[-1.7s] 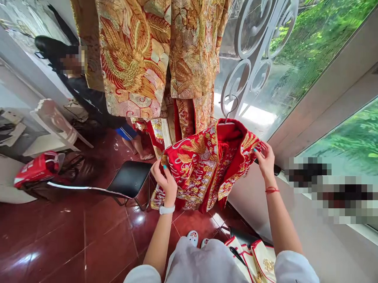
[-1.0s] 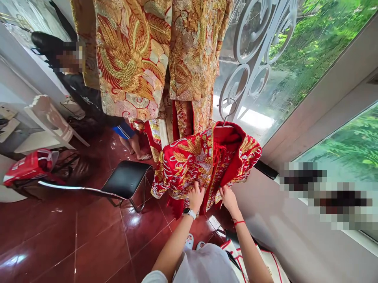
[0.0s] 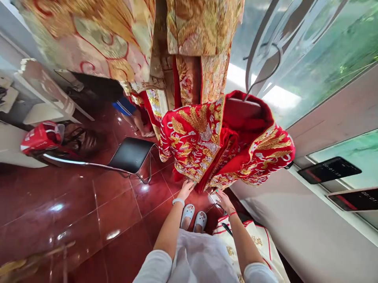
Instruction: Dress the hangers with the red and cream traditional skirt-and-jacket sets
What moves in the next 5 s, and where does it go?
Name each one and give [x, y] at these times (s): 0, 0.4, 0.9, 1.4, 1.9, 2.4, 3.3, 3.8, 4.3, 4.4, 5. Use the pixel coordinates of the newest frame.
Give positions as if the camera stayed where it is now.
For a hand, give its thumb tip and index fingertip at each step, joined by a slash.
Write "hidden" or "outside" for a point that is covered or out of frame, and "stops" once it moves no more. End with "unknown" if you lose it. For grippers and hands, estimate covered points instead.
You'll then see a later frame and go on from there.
red embroidered jacket: [216, 151] [221, 144] [219, 158] [218, 160] [218, 159] [218, 159] [217, 154] [219, 154] stops
left hand: [194, 182]/[191, 180] [200, 196]/[197, 197] [199, 211]/[198, 215] [197, 202]/[194, 209] [203, 210]/[205, 202] [204, 210]/[204, 201] [204, 210]/[204, 206] [203, 210]/[201, 212] unknown
right hand: [218, 191]/[218, 191] [209, 199]/[210, 201] [207, 228]/[208, 225] [208, 220]/[205, 213] [206, 216]/[205, 205] [206, 215]/[206, 204] [206, 211]/[207, 205] [205, 212]/[205, 206] [203, 215]/[205, 218] [201, 213]/[203, 216] [201, 213]/[204, 219]

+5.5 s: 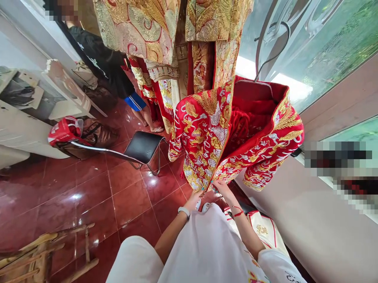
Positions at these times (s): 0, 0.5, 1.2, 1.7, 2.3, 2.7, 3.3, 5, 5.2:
red embroidered jacket: [227, 140] [228, 139] [228, 137] [227, 141] [227, 140] [228, 136] [225, 139] [220, 139] [218, 139]
left hand: [206, 189]/[203, 191] [208, 184]/[210, 182] [213, 173]/[214, 172] [215, 169]/[214, 171] unknown
right hand: [211, 183]/[213, 189] [209, 184]/[215, 190] [217, 168]/[221, 175] [244, 118]/[240, 130] [290, 121]/[290, 115] [294, 110]/[289, 109] [276, 127]/[274, 122] [226, 183]/[230, 183] unknown

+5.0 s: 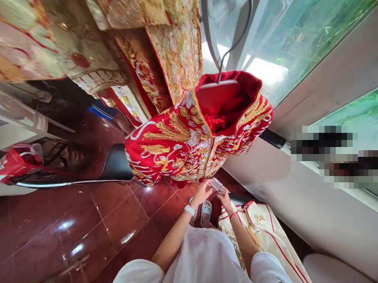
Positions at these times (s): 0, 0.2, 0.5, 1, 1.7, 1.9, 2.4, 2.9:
red embroidered jacket: [204, 141] [201, 144] [198, 139] [208, 174] stops
wooden hanger with black arms: [251, 234] [251, 234] [251, 234] [254, 233] [214, 215] [212, 206] [244, 120] [235, 91]
left hand: [207, 187]/[207, 179] [211, 175]/[213, 163] [206, 188]/[207, 177] [186, 235]/[187, 236] [191, 215]/[193, 214] [183, 209]/[185, 208] [199, 139]/[183, 154] [193, 119]/[173, 132]

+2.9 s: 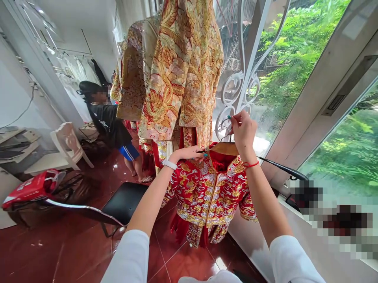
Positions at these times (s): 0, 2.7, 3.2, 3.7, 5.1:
wooden hanger with black arms: [226, 149] [216, 154] stops
cream skirt with red trim: hidden outside outside [197, 269] [198, 246]
left hand: [209, 157]/[198, 163] outside [212, 258]/[217, 244] [180, 221]/[178, 220] [173, 206]/[172, 198]
right hand: [231, 116]/[229, 117] outside outside outside [232, 256]/[221, 235]

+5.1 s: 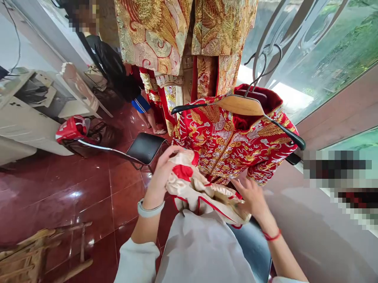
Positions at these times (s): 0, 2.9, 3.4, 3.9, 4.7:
cream skirt with red trim: [204, 193] [215, 162] [217, 168] [218, 163] [219, 167]
right hand: [234, 203]/[227, 187] [269, 132]/[285, 125] [266, 135]/[277, 127] [265, 142]/[272, 131] [265, 137]/[278, 120]

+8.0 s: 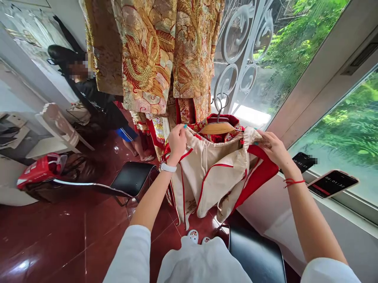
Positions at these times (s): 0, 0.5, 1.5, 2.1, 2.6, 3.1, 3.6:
cream skirt with red trim: [216, 173] [210, 174] [211, 174] [206, 173] [200, 174] stops
left hand: [183, 124]/[188, 130] [190, 132]/[191, 125] [175, 131]/[170, 137] [194, 142]/[192, 133] [175, 140]/[174, 134] [159, 132]/[156, 141] [162, 152]/[155, 140]
right hand: [259, 143]/[255, 131] [252, 145]/[246, 136] [250, 146]/[245, 137] [243, 145]/[239, 134] [245, 144]/[241, 133] [245, 146]/[240, 134] [241, 146]/[237, 134]

